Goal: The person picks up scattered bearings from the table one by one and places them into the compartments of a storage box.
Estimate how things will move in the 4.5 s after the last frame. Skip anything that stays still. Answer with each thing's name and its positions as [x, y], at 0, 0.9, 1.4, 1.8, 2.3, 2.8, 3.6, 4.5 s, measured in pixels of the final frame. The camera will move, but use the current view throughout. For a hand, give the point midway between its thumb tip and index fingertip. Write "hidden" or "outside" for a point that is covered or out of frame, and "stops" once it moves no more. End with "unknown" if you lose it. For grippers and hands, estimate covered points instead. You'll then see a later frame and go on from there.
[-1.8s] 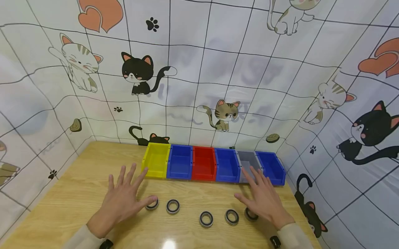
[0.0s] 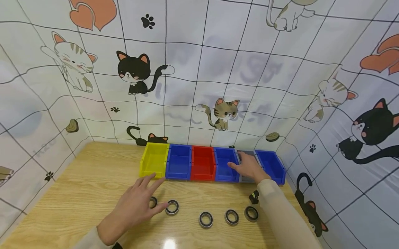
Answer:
multicolored six-compartment storage box: [214, 165] [211, 166] [207, 169] [205, 172] [202, 176] stops
black and silver ring bearing: hidden hidden [130, 208] [130, 208] [130, 208] [131, 209] [131, 208] [132, 188]
left hand: [168, 192] [157, 197] [147, 200] [143, 206] [142, 211] [141, 211] [141, 212] [140, 190]
right hand: [236, 158] [235, 162] [232, 166] [230, 169] [228, 172] stops

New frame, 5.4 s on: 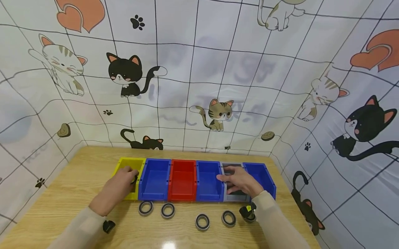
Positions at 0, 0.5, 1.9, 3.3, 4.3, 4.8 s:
black and silver ring bearing: [146, 207] [146, 207] [145, 206] [146, 210] [146, 207] [151, 194]
left hand: [138, 180] [138, 180] [152, 206] [155, 215] [156, 210] [159, 196]

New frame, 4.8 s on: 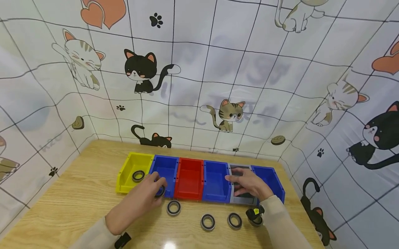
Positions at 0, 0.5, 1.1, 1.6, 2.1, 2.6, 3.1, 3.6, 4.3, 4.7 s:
black and silver ring bearing: [159, 191] [165, 179] [166, 181] [166, 181] stops
left hand: [166, 193] [170, 180] [173, 177] [172, 177] [173, 184] [177, 201] [180, 209] [182, 213] [183, 216] [185, 218]

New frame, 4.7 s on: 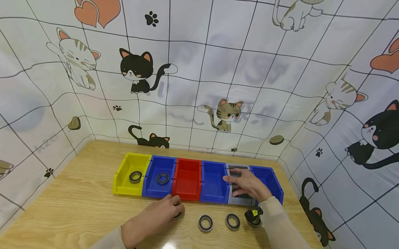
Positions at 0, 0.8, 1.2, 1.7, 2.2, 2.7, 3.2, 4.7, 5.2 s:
black and silver ring bearing: [177, 210] [184, 200] [188, 186] [190, 181] [191, 181] [191, 183] [190, 182] [182, 182] [182, 182]
left hand: [182, 219] [191, 204] [193, 190] [196, 182] [196, 183] [195, 183] [194, 182] [173, 172] [172, 173]

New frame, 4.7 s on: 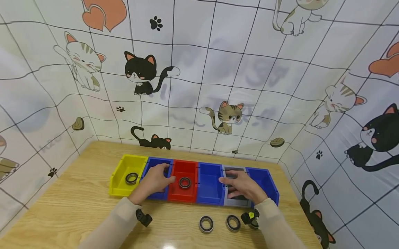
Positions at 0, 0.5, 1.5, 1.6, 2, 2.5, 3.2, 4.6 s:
black and silver ring bearing: [206, 224] [206, 224] [206, 224] [206, 224] [206, 224] [206, 224] [206, 223] [208, 201]
right hand: [225, 176] [226, 177] [213, 205] [211, 209] [203, 223] [201, 232] [203, 234] [206, 208]

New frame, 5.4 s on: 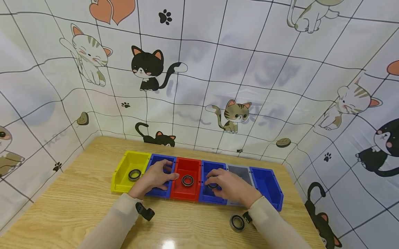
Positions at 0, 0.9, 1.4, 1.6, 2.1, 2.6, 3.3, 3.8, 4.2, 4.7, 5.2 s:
right hand: [212, 189] [211, 189] [211, 189] [211, 188] [216, 195] [221, 212] [231, 229] [232, 232] [232, 232] [232, 231] [234, 225]

